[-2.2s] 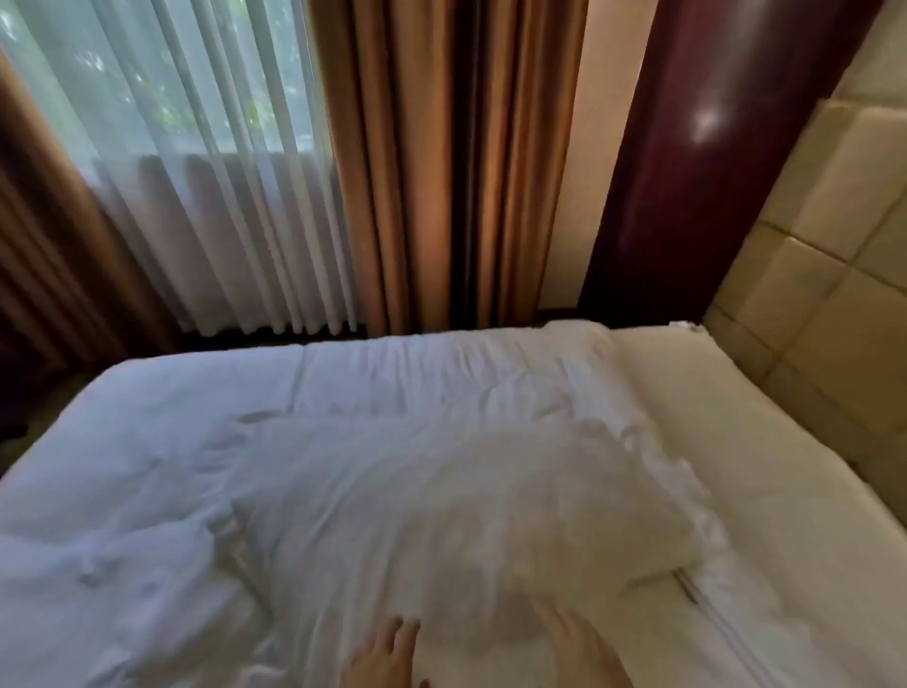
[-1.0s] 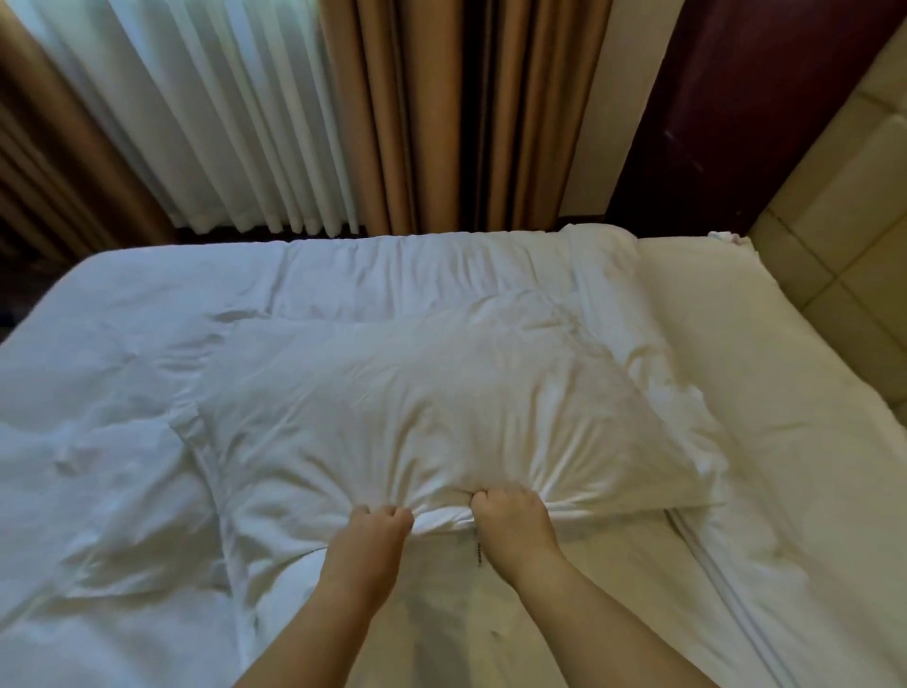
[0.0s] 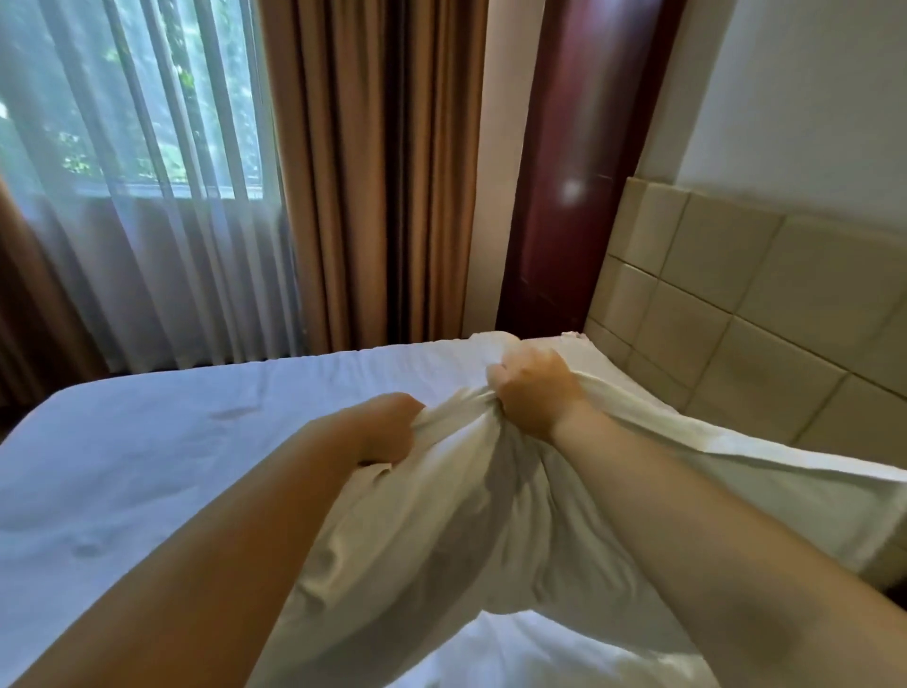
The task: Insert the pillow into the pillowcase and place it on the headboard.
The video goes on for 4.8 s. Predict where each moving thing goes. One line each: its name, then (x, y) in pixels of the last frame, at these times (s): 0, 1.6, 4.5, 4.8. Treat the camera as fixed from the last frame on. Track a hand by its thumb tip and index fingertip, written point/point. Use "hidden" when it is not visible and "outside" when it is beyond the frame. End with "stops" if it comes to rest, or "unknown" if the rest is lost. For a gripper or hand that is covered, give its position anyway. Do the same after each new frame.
white pillow in pillowcase: (510, 532) (470, 477) (606, 315) (598, 307)
left hand: (405, 431)/(420, 430) (569, 411)/(551, 406) (644, 210)/(630, 208) (623, 202)/(612, 203)
right hand: (516, 386)/(515, 398) (573, 461)/(570, 463) (660, 244)/(660, 243) (652, 231)/(655, 229)

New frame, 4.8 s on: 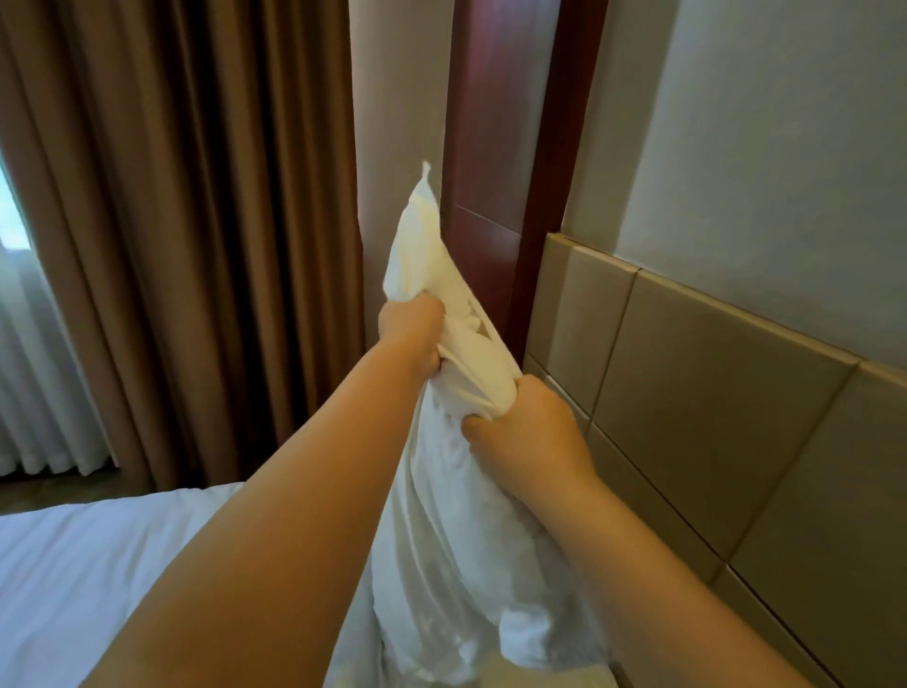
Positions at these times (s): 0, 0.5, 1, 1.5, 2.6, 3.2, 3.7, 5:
white pillow in pillowcase: (461, 482) (465, 476) (548, 528) (538, 516) (538, 516) (538, 516) (529, 531) (523, 510)
left hand: (436, 310)/(425, 307) (464, 319)/(435, 325) (520, 483)/(507, 477) (530, 644)/(515, 607) outside outside (334, 649)/(342, 628) outside
right hand: (466, 407)/(495, 389) (532, 447)/(543, 455) (723, 500)/(719, 495) (679, 660)/(679, 660) outside outside (376, 680)/(385, 653) outside

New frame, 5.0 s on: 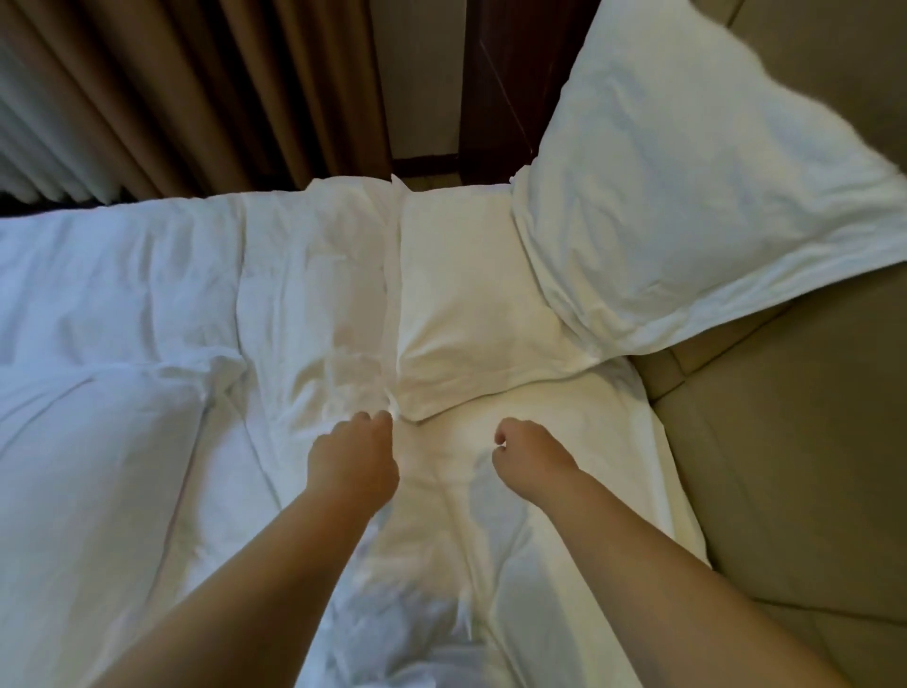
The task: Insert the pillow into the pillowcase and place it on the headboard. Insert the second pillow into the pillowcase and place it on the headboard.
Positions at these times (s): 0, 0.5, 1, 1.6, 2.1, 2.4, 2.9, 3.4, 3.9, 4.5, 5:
white pillow in pillowcase: (92, 496) (92, 496) (92, 496) (92, 496) (126, 473) (132, 470) (48, 546) outside outside outside outside
left hand: (376, 444)/(383, 432) outside unknown
right hand: (506, 444)/(500, 439) outside outside outside outside outside outside unknown

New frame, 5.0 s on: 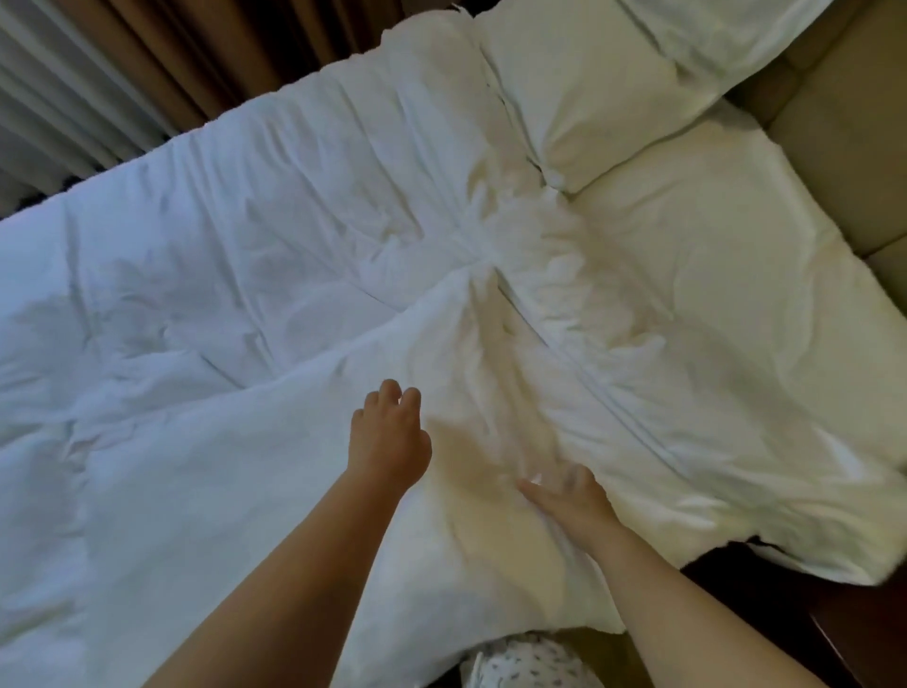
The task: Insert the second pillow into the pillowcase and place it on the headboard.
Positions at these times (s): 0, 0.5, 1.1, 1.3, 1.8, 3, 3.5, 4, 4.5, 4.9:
white pillow in pillowcase: (340, 518) (347, 505) (305, 545) (265, 586) (267, 606) (822, 568) outside outside outside outside
left hand: (407, 425)/(412, 401) (447, 421)/(450, 406) (284, 503)/(268, 477) (221, 594)/(183, 505) (117, 661)/(134, 603) unknown
right hand: (511, 477)/(553, 477) (504, 480)/(519, 480) (317, 623)/(334, 616) outside outside unknown

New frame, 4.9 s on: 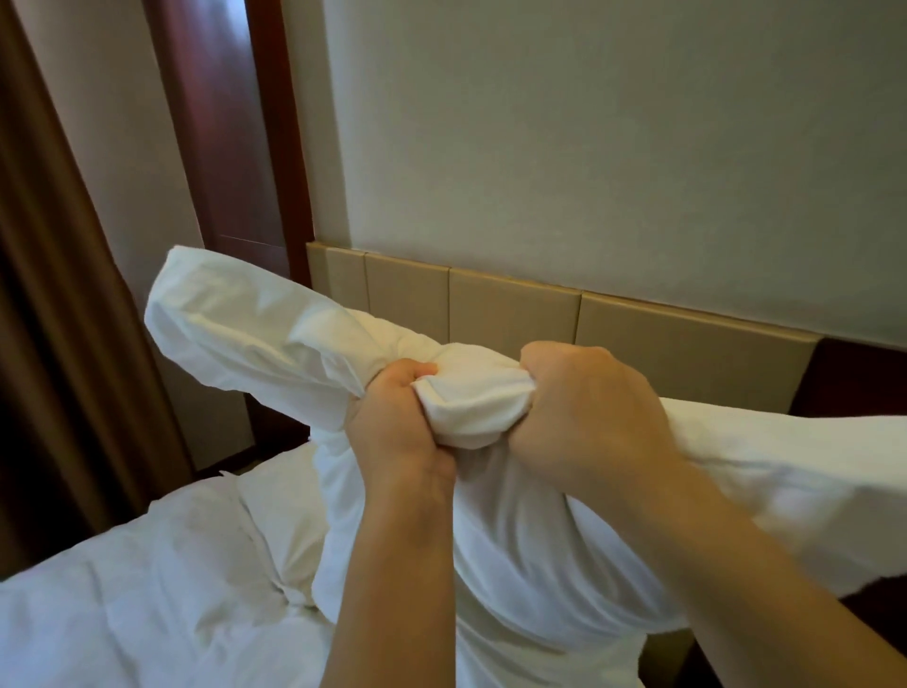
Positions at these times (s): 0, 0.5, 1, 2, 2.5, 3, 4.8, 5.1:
white pillow in pillowcase: (283, 504) (283, 504) (283, 504) (283, 504) (283, 504) (283, 504) (334, 394) (288, 359)
white pillow in pillowcase: (489, 518) (506, 584) (535, 584) (521, 579) stops
left hand: (438, 372)/(427, 356) (465, 429)/(452, 423) (519, 423)/(502, 417) (495, 534)/(480, 505) (356, 622)/(340, 598) (253, 567)/(248, 556) (312, 376)/(309, 381) (266, 289)/(258, 288)
right hand: (511, 396)/(542, 399) (519, 450)/(528, 448) (591, 464)/(596, 451) (598, 455)/(589, 451) (482, 508)/(479, 507) (382, 495)/(387, 501) (351, 404)/(353, 390) (306, 315)/(304, 313)

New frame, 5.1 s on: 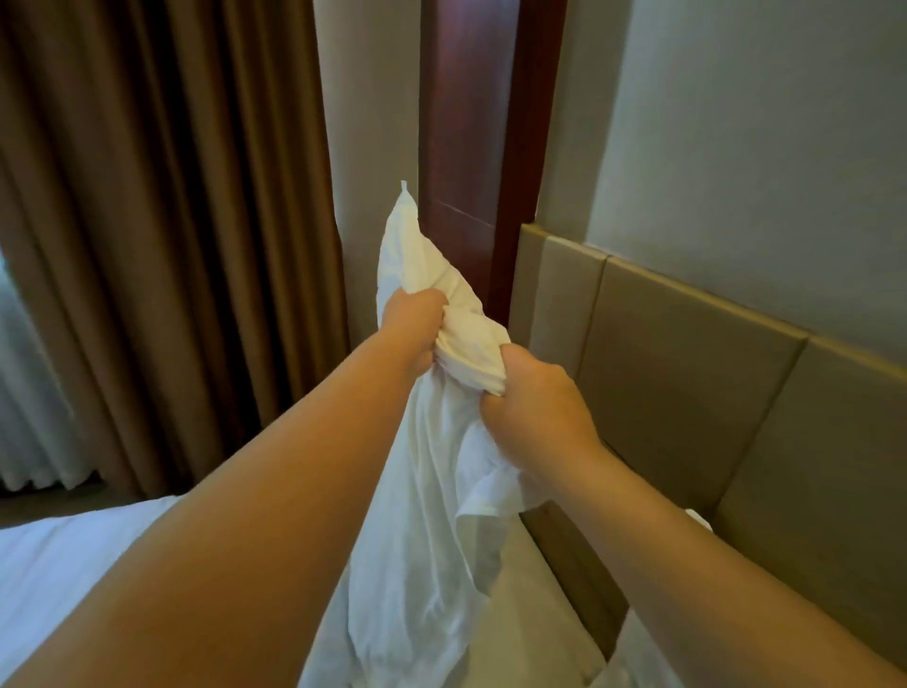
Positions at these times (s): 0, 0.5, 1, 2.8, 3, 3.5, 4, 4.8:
white pillow in pillowcase: (432, 475) (405, 480) (462, 501) (518, 565) (491, 552) (501, 508) (546, 541) (555, 577)
left hand: (443, 304)/(435, 297) (418, 294)/(411, 285) (485, 370)/(478, 362) (528, 436)/(517, 439) (508, 430)/(488, 435) (521, 373)/(515, 369) (550, 419)/(534, 428) (518, 567)/(491, 555)
right hand: (490, 377)/(488, 369) (440, 370)/(453, 348) (531, 433)/(533, 420) (573, 514)/(573, 479) (545, 481)/(542, 466) (570, 424)/(573, 401) (657, 474)/(650, 476) (744, 562)/(739, 573)

